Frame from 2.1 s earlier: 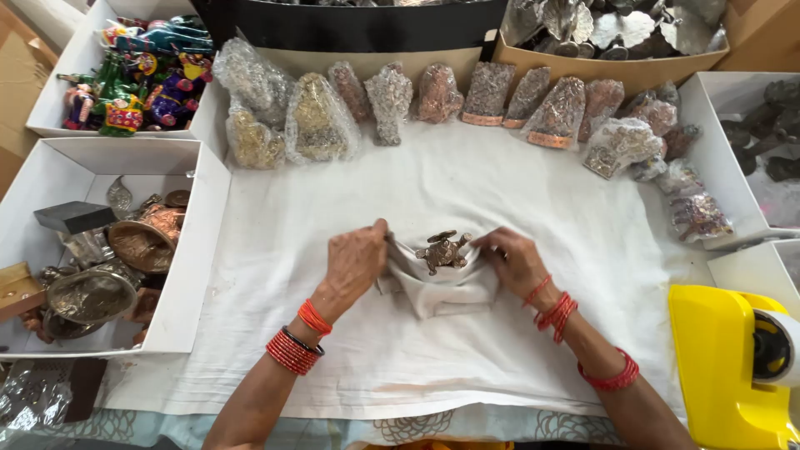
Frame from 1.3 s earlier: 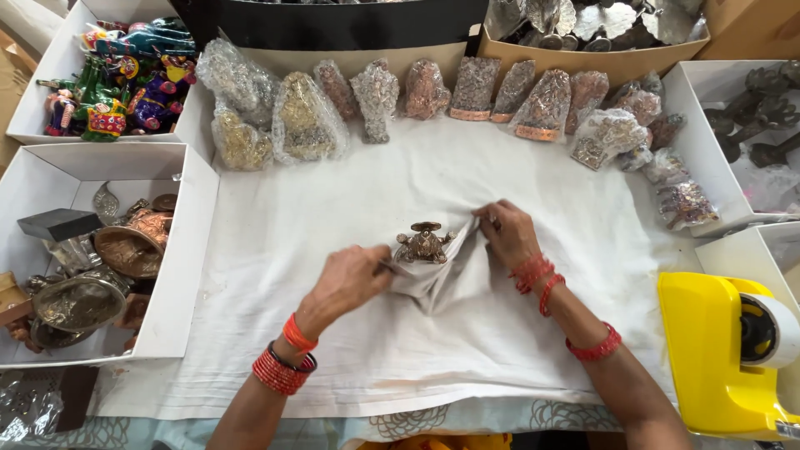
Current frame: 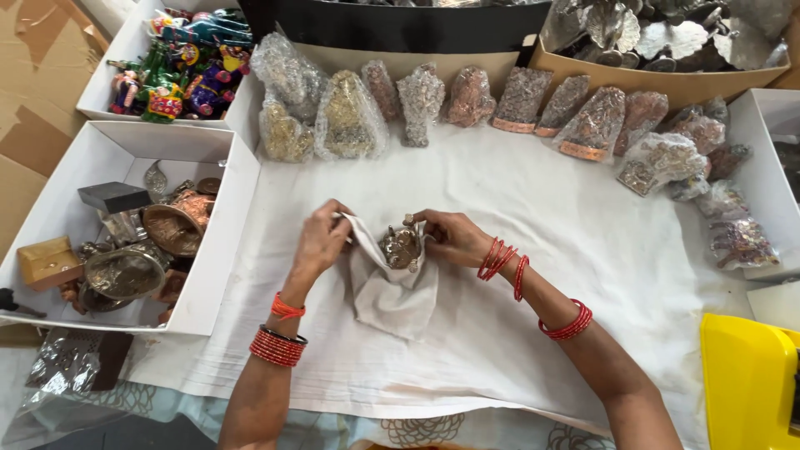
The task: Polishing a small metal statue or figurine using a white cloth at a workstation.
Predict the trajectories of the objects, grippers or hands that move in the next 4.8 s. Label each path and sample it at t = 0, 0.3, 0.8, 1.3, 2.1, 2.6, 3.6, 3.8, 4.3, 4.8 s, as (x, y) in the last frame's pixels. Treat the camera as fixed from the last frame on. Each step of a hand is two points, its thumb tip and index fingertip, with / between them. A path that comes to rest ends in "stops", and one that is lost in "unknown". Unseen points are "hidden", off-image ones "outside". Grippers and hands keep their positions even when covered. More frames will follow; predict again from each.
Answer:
white polishing cloth: (394, 292) (403, 298) (418, 298) (460, 324) (445, 316) (439, 314) (457, 307) (421, 301) (406, 291) (454, 288)
small bronze-coloured metal statue: (400, 246) (412, 255) (455, 280) (452, 288) (454, 287) (457, 283) (448, 279) (435, 272) (432, 261) (430, 256)
left hand: (345, 218)/(349, 216) (364, 217)/(372, 218) (383, 226)/(383, 223) (388, 302)/(388, 309) (387, 273)/(386, 275) (366, 275)/(370, 272) (390, 274)/(396, 272) (356, 239)/(356, 235) (355, 225)/(352, 227) (379, 264)/(380, 270)
right hand: (427, 245)/(410, 224) (440, 261)/(430, 241) (486, 316)/(477, 310) (537, 301)/(521, 298) (506, 270)/(504, 264) (503, 283)/(497, 277) (502, 248)/(502, 244) (471, 275)/(470, 263) (466, 270)/(465, 261) (490, 233)/(490, 228)

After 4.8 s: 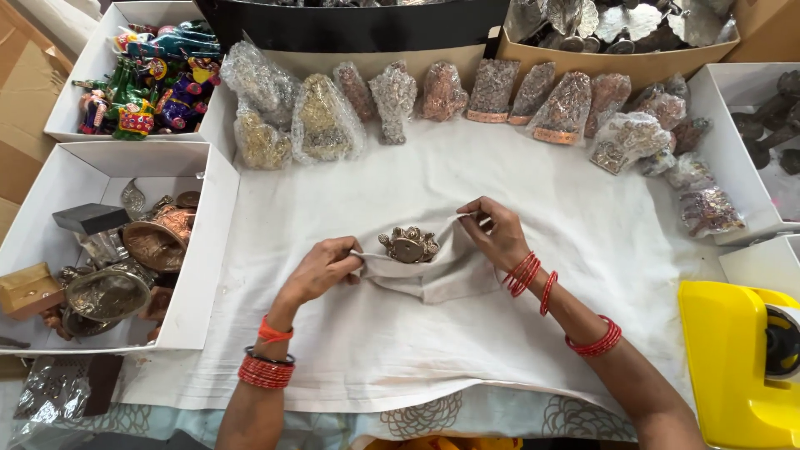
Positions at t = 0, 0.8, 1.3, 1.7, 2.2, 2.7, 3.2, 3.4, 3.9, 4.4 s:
white polishing cloth: (435, 275) (426, 262) (422, 253) (405, 250) (398, 245) (405, 244) (397, 231) (368, 216) (387, 225) (393, 219)
small bronze-coloured metal statue: (409, 246) (428, 227) (423, 222) (426, 221) (426, 212) (418, 205) (396, 191) (389, 188) (394, 187) (392, 180)
left hand: (359, 259)/(360, 265) (367, 202)/(375, 203) (363, 207)/(365, 222) (355, 194)/(344, 196) (363, 190)/(353, 195) (370, 192)/(364, 193) (369, 186)/(363, 187) (323, 168)/(313, 169) (347, 180)/(338, 185) (362, 182)/(356, 182)
right hand: (465, 218)/(464, 213) (477, 270)/(472, 265) (488, 227)/(485, 230) (466, 240)/(465, 239) (458, 220)/(458, 214) (446, 190)/(445, 185) (435, 179)/(437, 173) (423, 200)/(422, 192) (429, 184)/(430, 180) (443, 162)/(444, 158)

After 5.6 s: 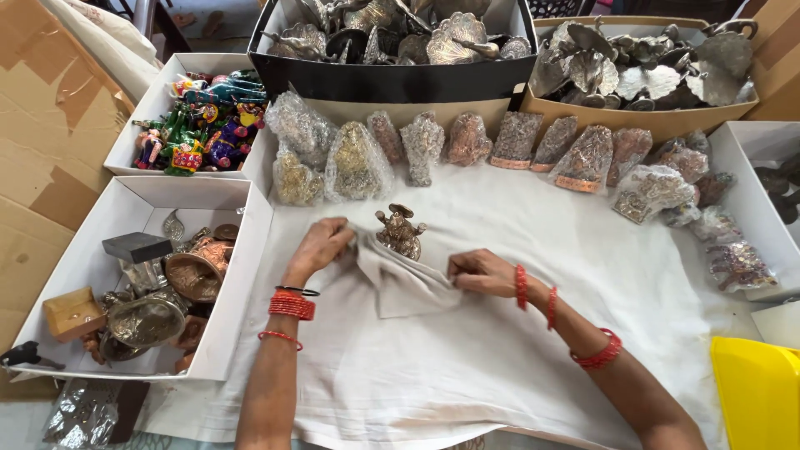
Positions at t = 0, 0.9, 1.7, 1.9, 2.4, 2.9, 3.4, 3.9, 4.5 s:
white polishing cloth: (404, 283) (389, 265) (387, 259) (398, 253) (393, 268) (474, 285) (483, 327) (486, 347) (496, 328)
small bronze-coloured metal statue: (400, 233) (396, 226) (383, 220) (384, 219) (397, 232) (501, 259) (504, 275) stops
left hand: (347, 226)/(344, 236) (318, 268)/(325, 269) (325, 223)/(327, 221) (350, 232)/(354, 224) (362, 222)/(359, 224) (449, 242)/(450, 239) (448, 302)/(452, 296) (441, 314)/(441, 314) (444, 298)/(451, 297)
right hand: (458, 282)/(458, 285) (436, 221)/(434, 217) (426, 210)/(423, 207) (434, 197)/(434, 194) (425, 232)/(417, 226) (543, 255)/(537, 251) (564, 316)/(559, 313) (554, 329)/(550, 326) (564, 307)/(554, 300)

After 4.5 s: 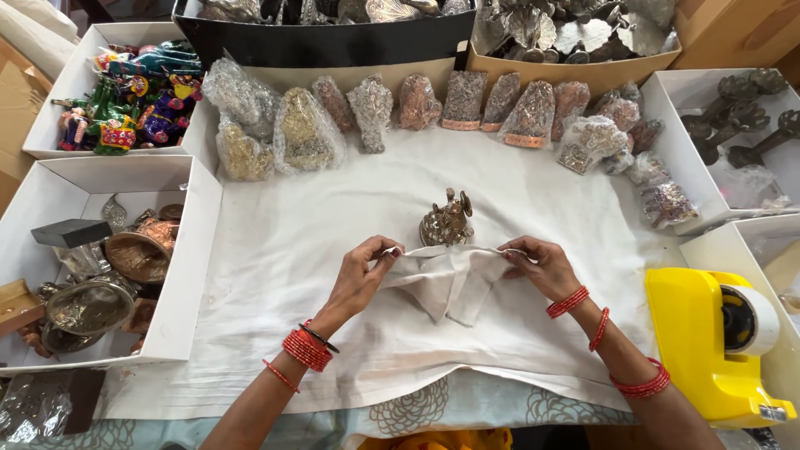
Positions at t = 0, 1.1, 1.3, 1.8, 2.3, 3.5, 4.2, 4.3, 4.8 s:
white polishing cloth: (448, 279) (452, 262) (425, 258) (431, 260) (449, 245) (432, 239) (419, 239) (426, 241) (399, 236)
small bronze-coloured metal statue: (446, 221) (458, 215) (445, 210) (436, 213) (435, 206) (421, 200) (421, 199) (421, 203) (409, 195)
left hand: (395, 253)/(401, 252) (413, 210)/(415, 211) (370, 193)/(373, 196) (390, 204)/(394, 201) (417, 206)/(419, 203) (394, 202)/(396, 204) (365, 183)/(370, 186) (382, 194)/(381, 201) (347, 186)/(344, 185)
right hand: (509, 255)/(500, 250) (504, 211)/(505, 212) (475, 227)/(474, 223) (473, 211)/(471, 206) (494, 190)/(496, 188) (461, 171)/(459, 174) (464, 205)/(463, 207) (467, 199)/(470, 197) (445, 194)/(446, 193)

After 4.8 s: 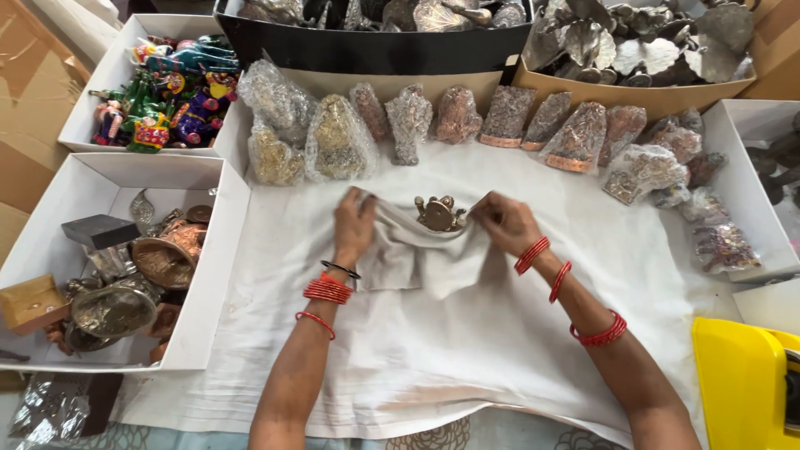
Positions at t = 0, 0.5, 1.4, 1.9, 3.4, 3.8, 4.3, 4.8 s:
white polishing cloth: (422, 254) (413, 251) (422, 250) (426, 263) (431, 262) (415, 250) (421, 265) (459, 272)
small bronze-coloured metal statue: (439, 215) (430, 208) (424, 211) (442, 235) (441, 223) (439, 214) (444, 226) (444, 226)
left hand: (372, 197)/(370, 196) (356, 193)/(356, 194) (391, 204)/(392, 205) (387, 201)/(388, 202) (376, 216)/(374, 211) (368, 208)/(362, 208) (364, 215)/(360, 206) (395, 254)/(393, 247)
right hand: (475, 215)/(476, 213) (462, 209)/(463, 206) (447, 213)/(444, 213) (483, 307)/(473, 304) (492, 229)/(491, 227) (477, 253)/(481, 246) (485, 287)/(484, 281) (512, 253)/(514, 245)

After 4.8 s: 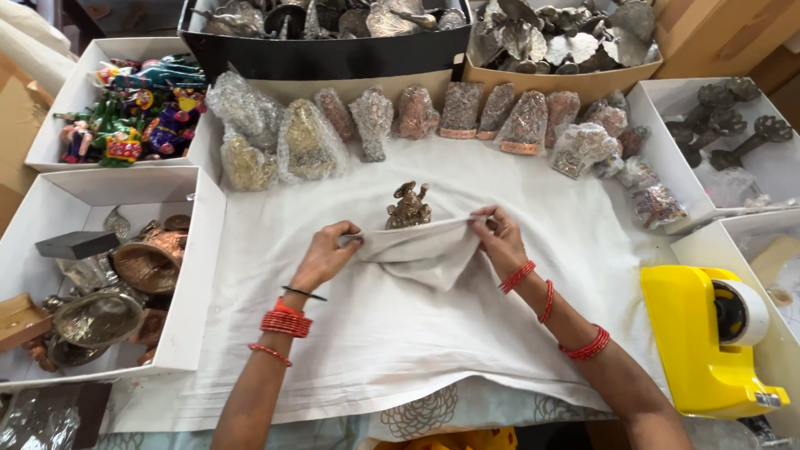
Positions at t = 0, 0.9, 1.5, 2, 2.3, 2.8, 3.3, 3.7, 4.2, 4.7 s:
white polishing cloth: (422, 251) (433, 224) (373, 259) (386, 246) (387, 246) (442, 272) (539, 211) (465, 206) (435, 177) (440, 173)
small bronze-coloured metal statue: (408, 209) (408, 209) (408, 209) (408, 209) (408, 209) (408, 209) (408, 209) (414, 203) (410, 181) (413, 180)
left hand: (361, 242)/(359, 236) (393, 259)/(404, 244) (351, 185)/(350, 176) (387, 182)/(391, 170) (359, 178)/(358, 170) (455, 260)/(471, 249) (378, 207)/(370, 192) (416, 212)/(411, 185) (407, 176)/(419, 170) (411, 177)/(420, 172)
right hand: (467, 227)/(469, 220) (456, 159)/(457, 153) (403, 264)/(387, 262) (423, 254)/(411, 243) (428, 248)/(420, 244) (430, 286)/(425, 256) (582, 180)/(557, 176) (460, 218)/(448, 214) (427, 214)/(423, 198) (411, 208)/(421, 177)

